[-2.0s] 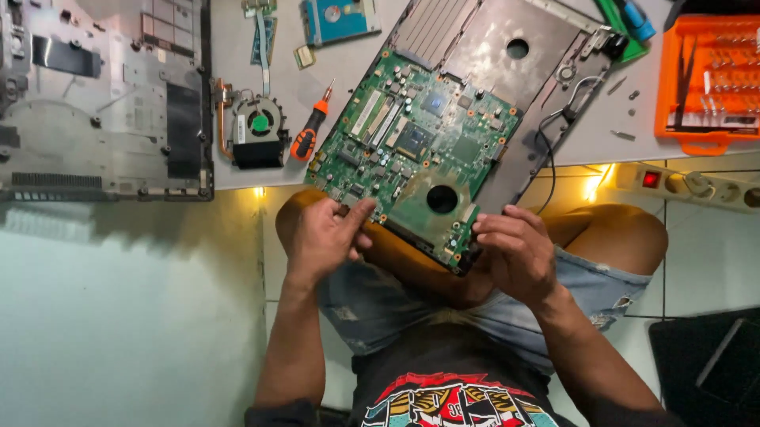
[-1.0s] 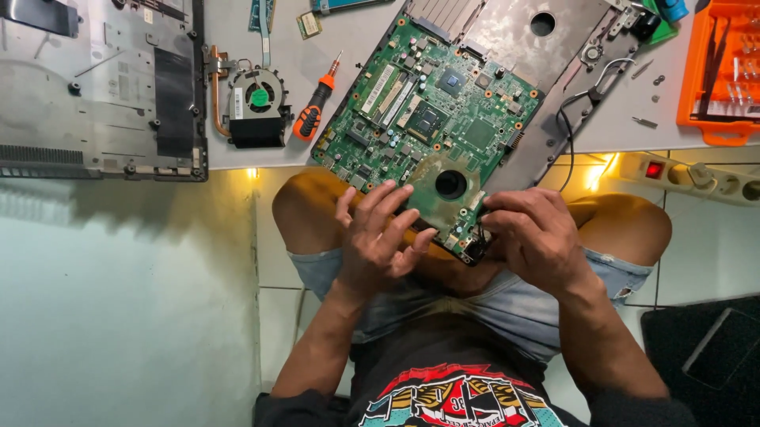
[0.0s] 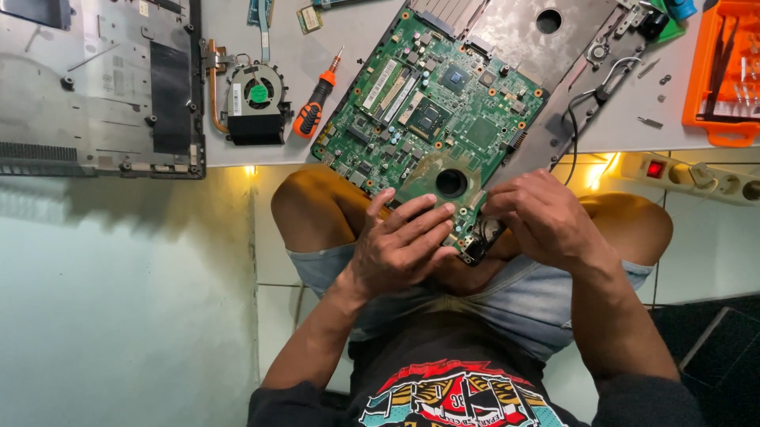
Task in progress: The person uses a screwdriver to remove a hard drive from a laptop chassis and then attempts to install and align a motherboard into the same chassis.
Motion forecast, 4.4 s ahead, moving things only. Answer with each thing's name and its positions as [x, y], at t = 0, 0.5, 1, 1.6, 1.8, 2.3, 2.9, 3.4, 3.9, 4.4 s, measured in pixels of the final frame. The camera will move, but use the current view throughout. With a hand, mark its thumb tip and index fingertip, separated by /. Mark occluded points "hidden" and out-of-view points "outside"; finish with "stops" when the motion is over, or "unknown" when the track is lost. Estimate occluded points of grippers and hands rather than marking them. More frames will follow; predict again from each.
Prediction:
black laptop cable: [575, 157] [569, 151] [572, 150] [571, 131] [567, 132] [555, 146] [570, 143] [562, 155] [563, 166] [551, 162]
left hand: [458, 244]/[454, 223] [466, 247]/[465, 214] [457, 246]/[460, 203] [437, 196]/[447, 182] [432, 198]/[445, 186] [431, 211]/[427, 189] [431, 213]/[432, 189] [422, 204]/[419, 184] [452, 191]/[445, 173] [446, 192]/[434, 168]
right hand: [498, 212]/[484, 211] [502, 193]/[487, 194] [495, 194]/[487, 190] [499, 197]/[487, 198] [501, 198]/[488, 204] [500, 196]/[489, 209] [507, 194]/[498, 202] [512, 195]/[514, 194] [507, 208]/[509, 201] [521, 214]/[498, 194]

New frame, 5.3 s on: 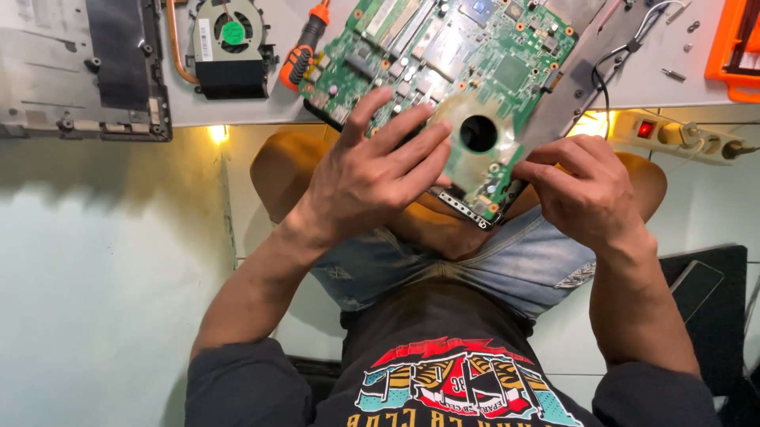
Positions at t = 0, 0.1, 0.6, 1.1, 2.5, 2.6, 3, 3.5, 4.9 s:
green laptop motherboard: [449, 71] [449, 68] [453, 67] [457, 69] [453, 62] [454, 63] [452, 66] [450, 72] [429, 77]
left hand: [447, 163]/[446, 137] [442, 167]/[442, 142] [429, 166]/[436, 155] [439, 178]/[436, 157] [443, 198]/[434, 152] [439, 189]/[436, 156] [434, 179]/[438, 160] [436, 185]/[438, 159] [437, 200]/[435, 166]
right hand: [533, 170]/[518, 167] [535, 167]/[516, 166] [535, 173]/[515, 167] [533, 172]/[513, 164] [539, 168]/[521, 157] [534, 167]/[522, 157] [531, 171]/[520, 163] [539, 176]/[553, 169] [493, 195]/[488, 183]

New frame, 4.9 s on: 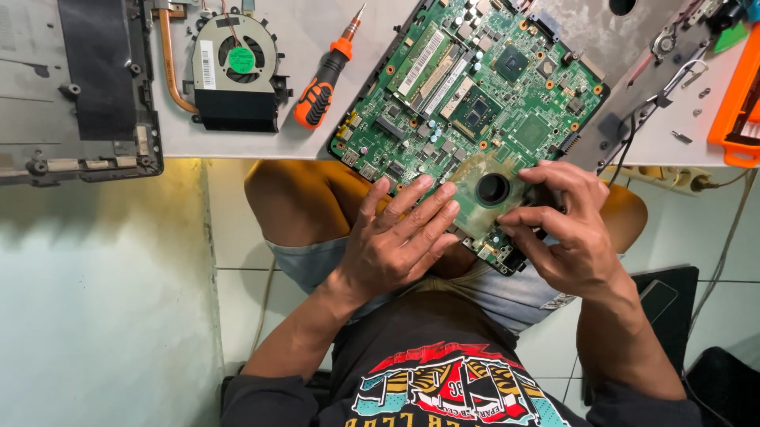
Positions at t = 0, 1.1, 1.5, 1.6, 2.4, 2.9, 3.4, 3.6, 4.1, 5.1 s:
green laptop motherboard: [473, 126] [480, 125] [486, 137] [486, 137] [478, 126] [471, 124] [474, 123] [473, 124] [470, 122] [470, 139]
orange and black screwdriver: [324, 81] [323, 71] [311, 82] [410, 161] [653, 230] [577, 215] [587, 220] [581, 222] [559, 238] [567, 248]
left hand: [453, 232]/[456, 201] [326, 112]/[300, 82] [327, 125]/[302, 110] [409, 212]/[390, 185] [496, 236]/[494, 208] [494, 224]/[496, 217] [491, 229]/[497, 217] [491, 228]/[497, 216] [487, 227]/[495, 212] [386, 219]/[344, 184]
right hand: [508, 230]/[506, 220] [526, 240]/[528, 211] [560, 234]/[577, 221] [561, 248]/[598, 252] [631, 249]/[710, 233] [565, 220]/[646, 211] [574, 221]/[651, 215] [567, 225]/[638, 218] [544, 247]/[597, 232] [544, 259]/[580, 227]

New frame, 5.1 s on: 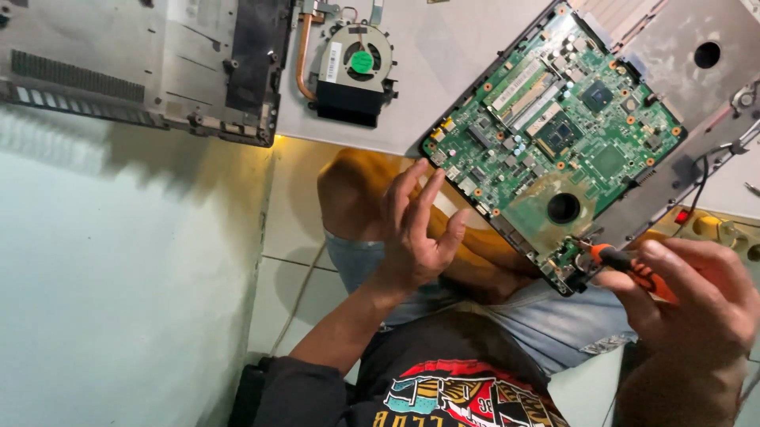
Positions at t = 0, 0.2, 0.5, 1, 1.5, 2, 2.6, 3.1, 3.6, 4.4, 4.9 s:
orange and black screwdriver: [635, 268] [641, 273] [643, 286] [645, 288] [639, 287] [641, 279] [637, 276] [638, 277] [641, 279] [639, 276] [644, 263]
left hand: [467, 213]/[439, 173] [482, 214]/[422, 159] [482, 219]/[426, 154] [479, 218]/[425, 151] [479, 216]/[429, 151] [480, 119]/[480, 81] [496, 53]/[497, 49] [491, 38]/[493, 38] [492, 61]/[506, 30] [500, 69]/[511, 47] [484, 87]/[498, 39]
right hand: [611, 276]/[655, 246] [632, 287]/[678, 251] [636, 303]/[676, 258] [632, 314]/[672, 261] [613, 299]/[665, 262] [614, 302]/[665, 252] [611, 293]/[659, 247] [611, 295]/[656, 249] [614, 294]/[662, 248] [615, 291]/[664, 246] [628, 286]/[678, 228]

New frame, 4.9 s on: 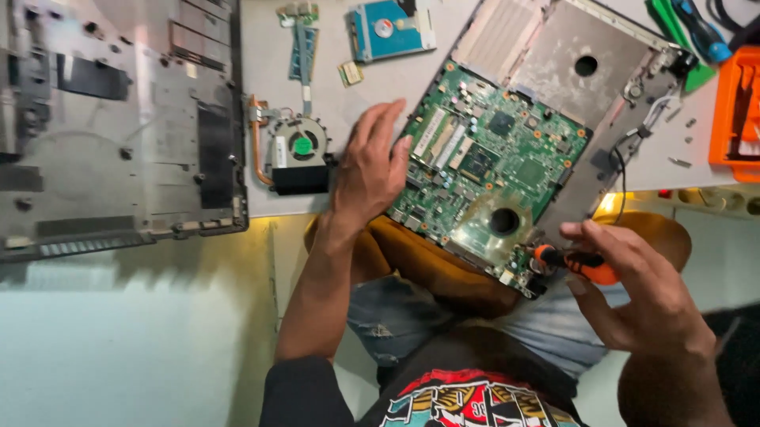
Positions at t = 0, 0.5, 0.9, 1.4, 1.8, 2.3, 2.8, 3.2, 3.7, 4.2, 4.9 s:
green laptop motherboard: [481, 172] [482, 169] [484, 177] [488, 166] [505, 185] [487, 179] [491, 173] stops
orange and black screwdriver: [574, 261] [572, 262] [575, 286] [590, 297] [671, 262] [713, 196] [711, 177] [727, 165] [689, 162] stops
laptop chassis with metal plate: [532, 125] [532, 125] [532, 125] [532, 125] [555, 140] [537, 136] [551, 133] [536, 120] [532, 121] [526, 116] [532, 114]
black laptop cable: [623, 190] [623, 190] [623, 190] [623, 190] [623, 190] [623, 190] [623, 190] [623, 190] [623, 190] [620, 184] [642, 193]
left hand: [404, 143]/[402, 106] [500, 289]/[492, 247] [502, 281]/[499, 254] [489, 261]/[497, 241] [502, 285]/[502, 249] [476, 276]/[459, 248] [459, 282]/[436, 263] [472, 275]/[471, 271] [483, 272]/[488, 261] [493, 276]/[496, 260] [460, 250]/[469, 249]
right hand: [572, 282]/[586, 227] [556, 273]/[565, 239] [549, 287]/[541, 270] [562, 290]/[571, 279] [649, 259]/[710, 226] [676, 197]/[722, 198] [656, 197]/[715, 165] [677, 202]/[738, 174] [759, 202]/outside [580, 259]/[569, 242] [586, 265]/[579, 249]

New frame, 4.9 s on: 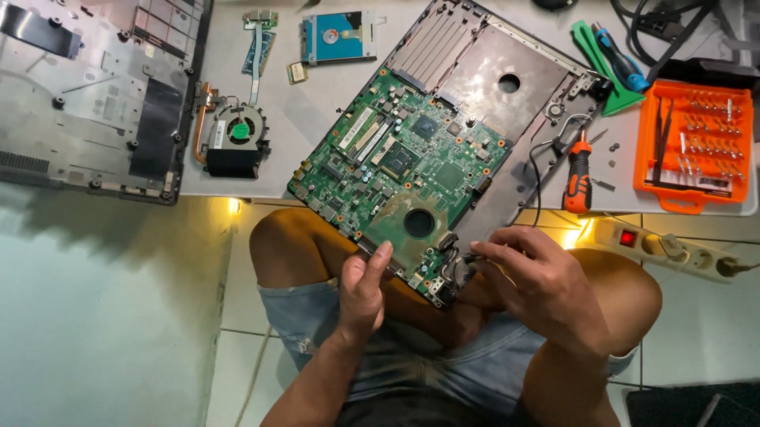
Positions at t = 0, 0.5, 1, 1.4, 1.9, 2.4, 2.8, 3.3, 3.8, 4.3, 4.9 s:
laptop chassis with metal plate: [454, 133] [449, 132] [457, 125] [455, 124] [456, 130] [459, 129] [456, 131] [487, 133] [476, 136] stops
left hand: [384, 252]/[396, 254] [385, 230]/[386, 233] [402, 242]/[406, 229] [404, 244]/[408, 230] [402, 245]/[411, 236] [395, 240]/[403, 236] [329, 231]/[348, 232] [305, 222]/[277, 205] [315, 212]/[298, 182] [323, 213]/[301, 185] [326, 201]/[304, 175]
right hand: [486, 267]/[474, 247] [510, 244]/[518, 214] [510, 239]/[535, 193] [508, 240]/[528, 194] [504, 244]/[525, 197] [505, 249]/[527, 200] [512, 248]/[529, 202] [517, 255]/[539, 196] [527, 267]/[574, 200] [516, 271]/[562, 206] [522, 278]/[581, 208]

